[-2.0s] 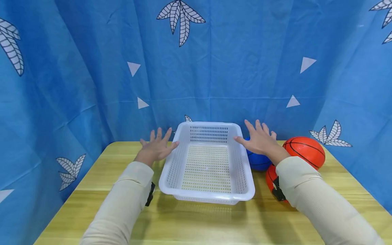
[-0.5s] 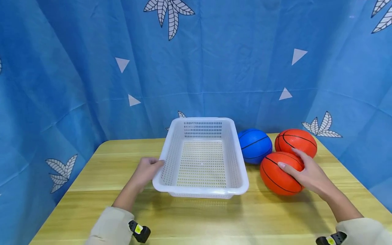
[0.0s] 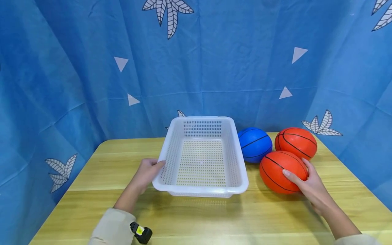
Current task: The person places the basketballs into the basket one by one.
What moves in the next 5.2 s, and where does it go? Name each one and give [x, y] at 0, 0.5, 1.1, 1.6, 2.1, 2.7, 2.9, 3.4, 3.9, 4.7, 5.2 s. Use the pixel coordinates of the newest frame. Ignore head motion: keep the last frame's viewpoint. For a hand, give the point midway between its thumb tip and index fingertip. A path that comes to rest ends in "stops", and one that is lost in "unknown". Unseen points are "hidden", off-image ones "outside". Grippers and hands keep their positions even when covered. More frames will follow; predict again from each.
orange basketball: [284, 172] [283, 172] [284, 157] [243, 149] [207, 162] [197, 167] [193, 168] [207, 167] stops
right hand: [295, 162] [293, 163] [295, 149] [252, 140] [211, 156] [200, 159] [200, 158] [240, 133] [290, 122] [304, 136] [306, 134]

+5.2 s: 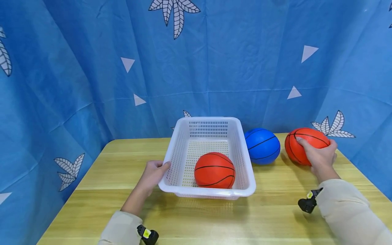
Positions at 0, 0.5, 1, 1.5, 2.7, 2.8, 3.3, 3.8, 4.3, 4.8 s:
orange basketball: [307, 146] [310, 120] [269, 110] [227, 123] [218, 138] [217, 138] [216, 140] [211, 140] stops
right hand: [316, 136] [318, 112] [274, 101] [230, 114] [213, 131] [212, 132] [211, 132] [224, 118] [254, 117] [271, 131]

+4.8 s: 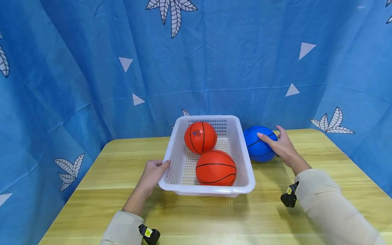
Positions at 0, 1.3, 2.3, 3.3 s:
blue basketball: [260, 144] [267, 140] [247, 119] hidden
right hand: [269, 129] [277, 130] [258, 107] unknown

